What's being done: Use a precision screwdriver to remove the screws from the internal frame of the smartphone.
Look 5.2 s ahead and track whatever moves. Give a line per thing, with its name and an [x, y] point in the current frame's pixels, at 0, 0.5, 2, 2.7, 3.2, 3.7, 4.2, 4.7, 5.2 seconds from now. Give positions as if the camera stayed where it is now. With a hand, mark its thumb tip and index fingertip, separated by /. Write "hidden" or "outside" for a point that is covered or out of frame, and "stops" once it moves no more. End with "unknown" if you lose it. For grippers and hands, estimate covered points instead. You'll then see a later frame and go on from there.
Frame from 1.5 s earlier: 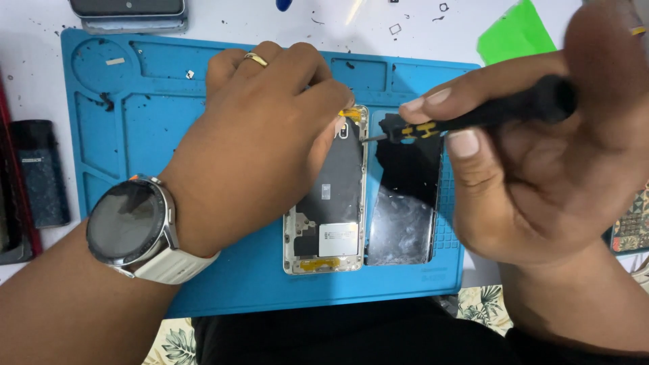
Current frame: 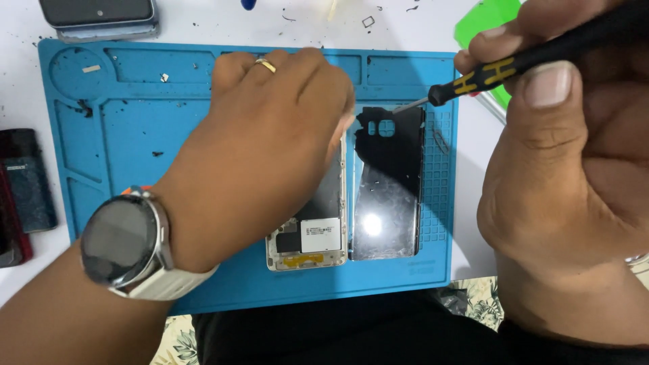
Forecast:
black and yellow precision screwdriver: [527, 61] [525, 60] [487, 58] [432, 103] [392, 143] [387, 156] [387, 146] [391, 143] [378, 148]
smartphone with exposed internal frame: [316, 193] [319, 220] [298, 187] [297, 212] [295, 214] stops
left hand: [321, 111]/[328, 126] [305, 123]/[323, 140] [313, 170]/[306, 112] [316, 199]/[308, 144] [333, 197]/[299, 143] [288, 64]/[293, 66] [221, 93]/[272, 60] [260, 87]/[286, 84] [266, 106]/[300, 94]
right hand: [527, 80]/[539, 17] [508, 91]/[547, 15] [446, 101]/outside [417, 120]/[507, 9] [376, 169]/[434, 118] [366, 209]/[385, 182] [407, 164]/[428, 161] [415, 156]/[419, 101] [405, 163]/[386, 148]

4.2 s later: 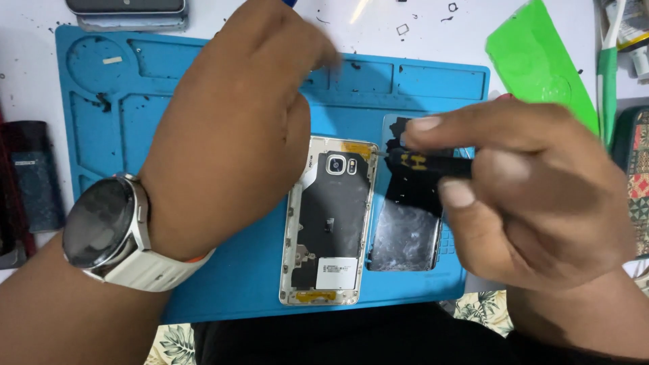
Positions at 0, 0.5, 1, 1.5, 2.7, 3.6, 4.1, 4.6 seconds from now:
black and yellow precision screwdriver: [441, 164] [452, 163] [440, 168] [437, 168] [438, 186] [425, 186] [474, 179] [569, 102]
left hand: [265, 97]/[323, 67] [305, 93]/[329, 91] [309, 113]/[345, 103] [323, 121]/[353, 118] [328, 133]/[354, 122] [326, 132]/[357, 123] [331, 132]/[364, 121] [329, 154]/[352, 160]
right hand: [462, 183]/[486, 182] [467, 176]/[500, 127] [458, 183]/[462, 172] [467, 179]/[420, 151] [455, 224]/[466, 169] [424, 208]/[450, 205] [460, 169]/[443, 164] [475, 145]/[463, 130]

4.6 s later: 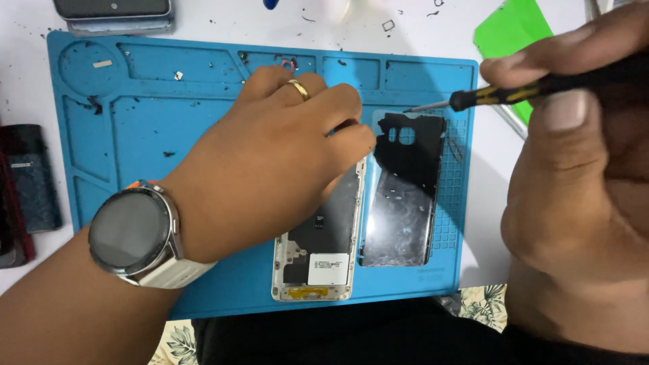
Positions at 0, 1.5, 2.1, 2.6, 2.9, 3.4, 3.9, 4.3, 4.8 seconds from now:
black and yellow precision screwdriver: [537, 89] [589, 87] [581, 92] [576, 93] [578, 85] [573, 88] stops
smartphone with exposed internal frame: [319, 220] [346, 246] stops
left hand: [315, 151]/[338, 156] [319, 134]/[340, 153] [302, 146]/[341, 152] [298, 161]/[336, 154] [309, 152]/[337, 156] [292, 155]/[329, 161] [330, 142]/[348, 150] [330, 145]/[354, 148] [321, 140]/[341, 145]
right hand: [448, 136]/[437, 122] [479, 154]/[470, 130] [495, 143]/[489, 116] [487, 143]/[484, 116] [474, 139]/[468, 108] [484, 138]/[478, 107] [472, 138]/[470, 104] [472, 140]/[467, 102] [488, 139]/[486, 102]

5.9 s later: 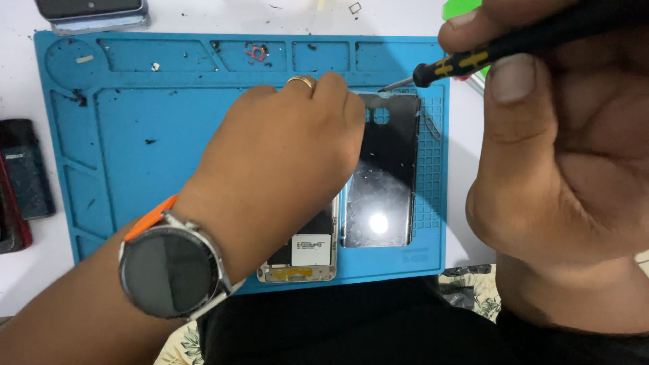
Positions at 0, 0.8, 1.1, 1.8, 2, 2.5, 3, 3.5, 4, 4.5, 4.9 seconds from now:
black and yellow precision screwdriver: [512, 46] [441, 80] [429, 86] [358, 131] [353, 128] [346, 119] [357, 127] [351, 129] [344, 125] [402, 136] [399, 133]
smartphone with exposed internal frame: [310, 223] [298, 202] [298, 199] [298, 204] [298, 206] [293, 208] [293, 209] [296, 209] [295, 209] [293, 208] [301, 202]
left hand: [300, 129]/[324, 133] [300, 128]/[306, 116] [293, 123]/[291, 124] [312, 160]/[289, 121] [316, 162]/[291, 118] [308, 150]/[282, 121] [315, 157]/[283, 122] [318, 162]/[284, 123] [316, 163]/[279, 126] [312, 160]/[288, 120] [313, 218]/[272, 150]
right hand: [446, 96]/[439, 50] [419, 82]/[408, 35] [417, 92]/[406, 44] [352, 137]/[343, 125] [340, 136]/[345, 119] [347, 131]/[373, 125] [358, 139]/[381, 134] [355, 132]/[365, 125] [362, 131]/[377, 129] [409, 156]/[401, 143] [405, 146]/[404, 142]

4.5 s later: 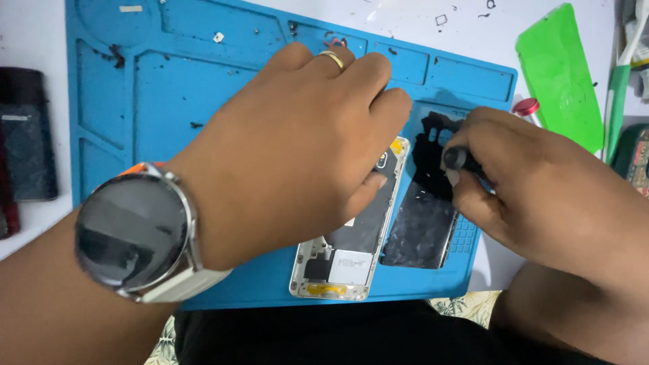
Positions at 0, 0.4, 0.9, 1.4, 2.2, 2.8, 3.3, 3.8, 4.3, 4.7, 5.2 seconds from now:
black and yellow precision screwdriver: [461, 160] [459, 156] [420, 165] [577, 98] [482, 131] [459, 143] [535, 166] [527, 161] [523, 164] [525, 163] [481, 185]
smartphone with exposed internal frame: [349, 221] [352, 211] [346, 209] [343, 202] [341, 185] [340, 188] [345, 186] stops
black phone back cover: [426, 193] [426, 193] [426, 193] [426, 193] [426, 193] [428, 201] [441, 199] stops
left hand: [377, 173]/[366, 128] [364, 233]/[340, 157] [345, 212]/[294, 149] [353, 246]/[326, 129] [305, 207]/[381, 138] [303, 212]/[382, 145] [334, 212]/[367, 144] [339, 212]/[381, 139] [339, 216]/[378, 139] [339, 215]/[380, 138] [339, 213]/[385, 135]
right hand: [465, 181]/[458, 166] [465, 171]/[461, 166] [386, 219]/[397, 132] [521, 94]/[536, 71] [455, 146]/[469, 131] [435, 148]/[427, 130] [524, 139]/[490, 125] [514, 165]/[585, 102] [506, 174]/[578, 114] [513, 172]/[585, 106] [470, 197]/[503, 195]

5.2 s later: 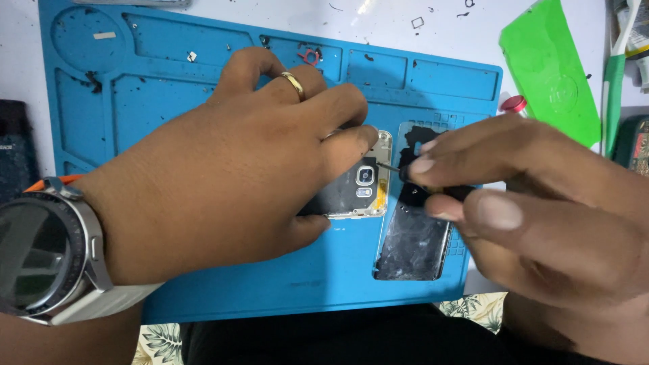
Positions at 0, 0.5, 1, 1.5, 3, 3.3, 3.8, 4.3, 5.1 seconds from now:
black and yellow precision screwdriver: [451, 189] [455, 181] [473, 165] [456, 183] [455, 183] [449, 189] [470, 190] [431, 159] [374, 156]
left hand: [321, 219]/[362, 139] [321, 217]/[358, 140] [321, 219]/[357, 143] [321, 223]/[350, 150] [317, 221]/[356, 141] [320, 222]/[356, 141] [319, 222]/[359, 135] [321, 222]/[361, 137] [320, 222]/[342, 145]
right hand: [445, 200]/[466, 200] [426, 196]/[485, 194] [435, 196]/[535, 122] [418, 214]/[508, 190] [459, 198]/[504, 212] [440, 250]/[525, 234] [451, 199]/[513, 224] [432, 152]/[407, 123] [398, 163]/[411, 160]

